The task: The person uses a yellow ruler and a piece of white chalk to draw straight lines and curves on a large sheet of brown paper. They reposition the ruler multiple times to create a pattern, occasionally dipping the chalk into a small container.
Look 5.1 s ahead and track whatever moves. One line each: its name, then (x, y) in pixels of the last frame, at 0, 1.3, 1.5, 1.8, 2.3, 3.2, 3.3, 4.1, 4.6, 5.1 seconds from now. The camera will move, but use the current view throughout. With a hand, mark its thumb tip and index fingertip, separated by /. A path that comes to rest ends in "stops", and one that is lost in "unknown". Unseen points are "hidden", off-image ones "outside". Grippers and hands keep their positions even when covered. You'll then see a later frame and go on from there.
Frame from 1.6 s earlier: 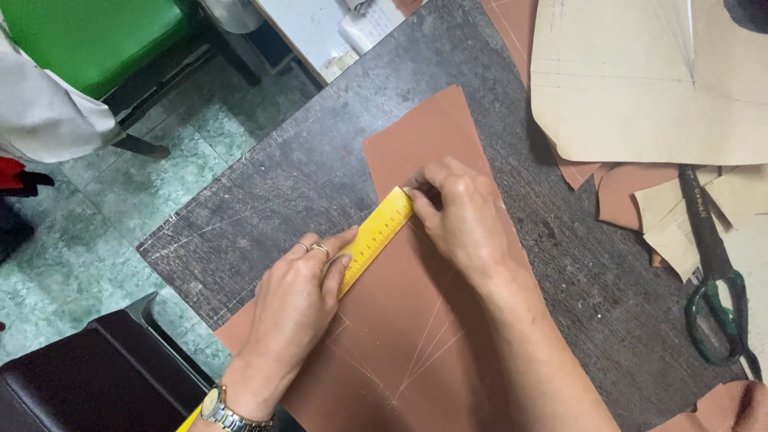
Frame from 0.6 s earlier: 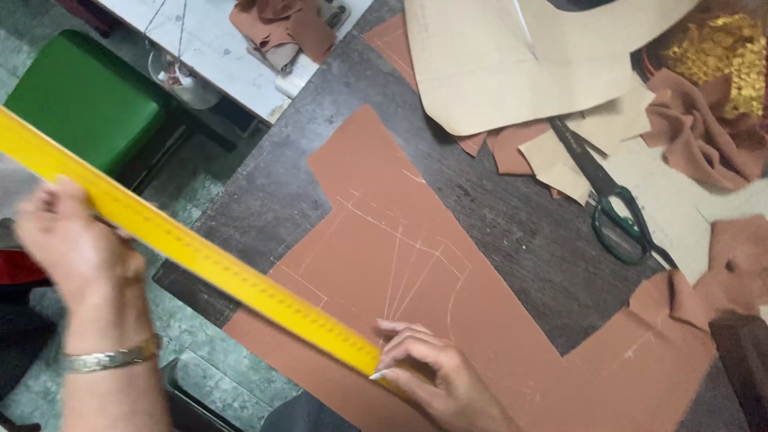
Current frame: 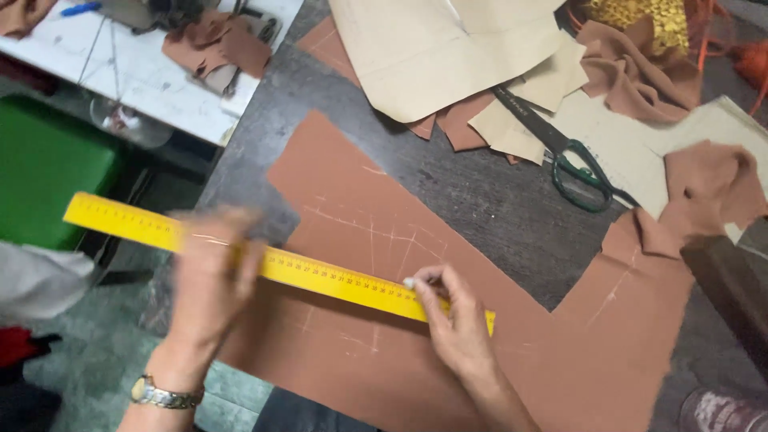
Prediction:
long yellow ruler: (282, 268) (267, 170) (277, 164) (284, 162) (288, 163) (287, 165) (286, 165) (284, 167) (291, 160) (299, 126)
small piece of white chalk: (410, 282) (486, 268) (489, 269) (488, 264) (482, 257) (459, 254) (449, 251) (454, 259) (457, 264) (355, 248)
left hand: (258, 245)/(260, 212) (353, 241)/(370, 224) (359, 238)/(377, 220) (361, 236)/(381, 221) (366, 238)/(384, 223) (366, 239)/(381, 224) (364, 240)/(380, 226) (363, 238)/(376, 228) (369, 235)/(384, 221) (340, 138)/(324, 116)
right hand: (417, 282)/(411, 285) (491, 272)/(491, 271) (493, 271)/(499, 270) (489, 269)/(497, 265) (487, 262)/(491, 260) (462, 257)/(464, 255) (451, 256)/(452, 253) (421, 240)/(423, 250) (461, 267)/(461, 273) (362, 252)/(364, 254)

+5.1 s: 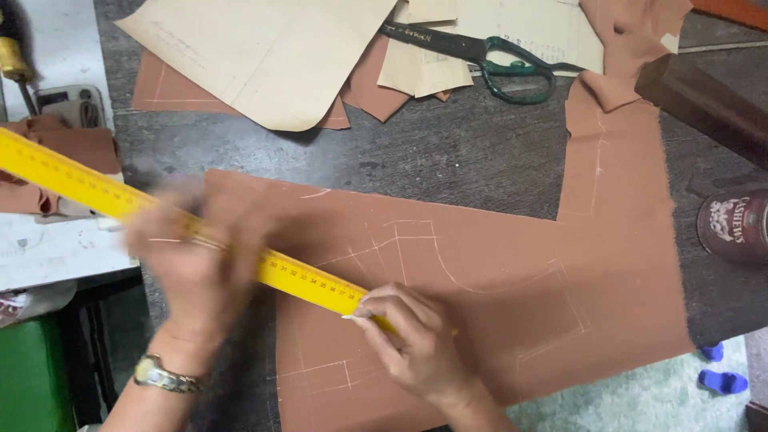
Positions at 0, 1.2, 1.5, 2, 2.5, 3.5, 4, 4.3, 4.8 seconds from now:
long yellow ruler: (198, 234) (232, 268) (235, 268) (237, 268) (241, 267) (238, 273) (122, 389) outside (84, 358)
small piece of white chalk: (349, 317) (504, 235) (491, 232) (473, 231) (465, 231) (470, 280) (481, 299) (463, 298) (425, 291)
left hand: (255, 208)/(220, 196) (362, 250)/(368, 228) (359, 253)/(367, 233) (361, 254)/(367, 234) (364, 252)/(368, 235) (368, 251)/(370, 236) (239, 278)/(234, 239) (189, 334)/(179, 296) (93, 337)/(96, 320)
right hand: (360, 316)/(363, 317) (512, 240)/(515, 232) (495, 237)/(500, 227) (475, 235)/(480, 227) (468, 233)/(471, 225) (474, 289)/(477, 279) (488, 301)/(488, 297) (472, 302)/(473, 297) (430, 297)/(433, 274)

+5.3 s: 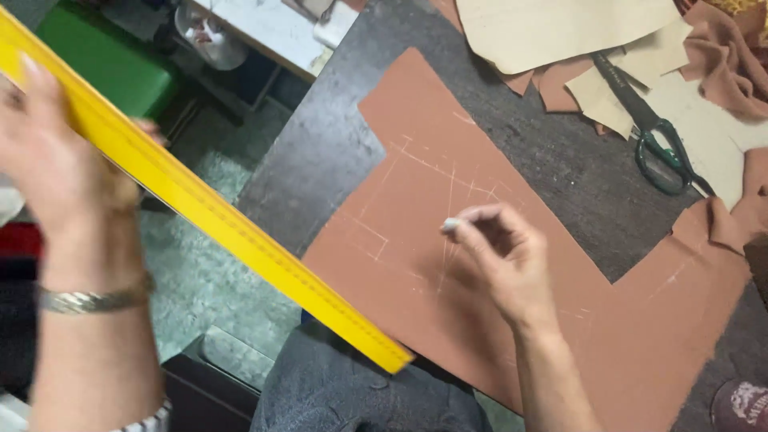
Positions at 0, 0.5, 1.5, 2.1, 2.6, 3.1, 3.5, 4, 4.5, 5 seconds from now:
long yellow ruler: (186, 196) (370, 327) (378, 346) (382, 346) (382, 346) (330, 306) (343, 317) (335, 300) (355, 304) (384, 349)
small piece of white chalk: (450, 224) (409, 352) (364, 251) (346, 246) (339, 247) (396, 305) (383, 299) (398, 192) (410, 288) (444, 266)
left hand: (33, 70)/(51, 82) (256, 276)/(266, 277) (343, 318)/(354, 324) (349, 321)/(362, 328) (345, 319)/(359, 332) (201, 333)/(243, 340) (318, 331)/(310, 328) (321, 313)/(320, 321) (251, 311)/(147, 336) (343, 320)/(356, 315)
right hand: (457, 225)/(455, 225) (413, 355)/(413, 354) (372, 253)/(374, 249) (352, 247)/(354, 245) (344, 248)/(346, 246) (397, 300)/(401, 304) (381, 294)/(389, 297) (402, 197)/(401, 187) (416, 293)/(418, 290) (451, 276)/(462, 269)

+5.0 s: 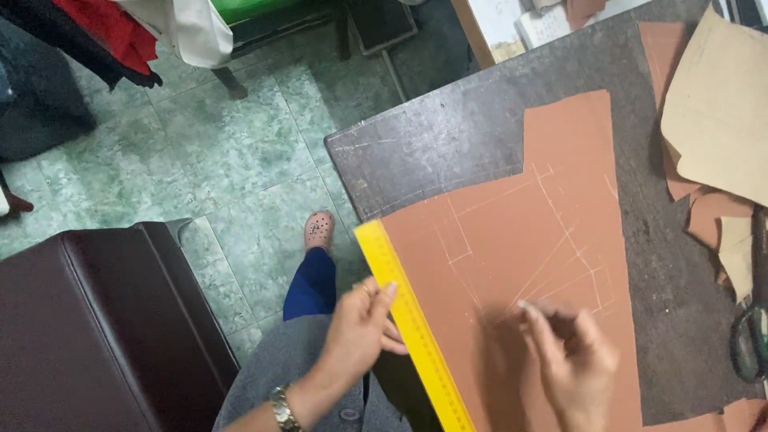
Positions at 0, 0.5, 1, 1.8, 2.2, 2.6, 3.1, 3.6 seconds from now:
long yellow ruler: (422, 346) (425, 347) (426, 347) (428, 349) (429, 347) (434, 350) (496, 343) (576, 303)
small piece of white chalk: (523, 305) (466, 214) (448, 201) (408, 220) (458, 219) (509, 217) (573, 215) (664, 194)
left hand: (398, 293)/(409, 296) (407, 299)/(414, 305) (407, 298)/(413, 304) (407, 297)/(414, 308) (407, 294)/(411, 311) (407, 295)/(411, 318) (475, 288)/(475, 309) (549, 237)/(552, 255)
right hand: (525, 319)/(541, 319) (469, 220)/(473, 213) (450, 206)/(453, 204) (408, 222)/(406, 219) (374, 227)/(379, 226) (396, 231)/(396, 235) (580, 220)/(580, 216) (668, 197)/(668, 178)

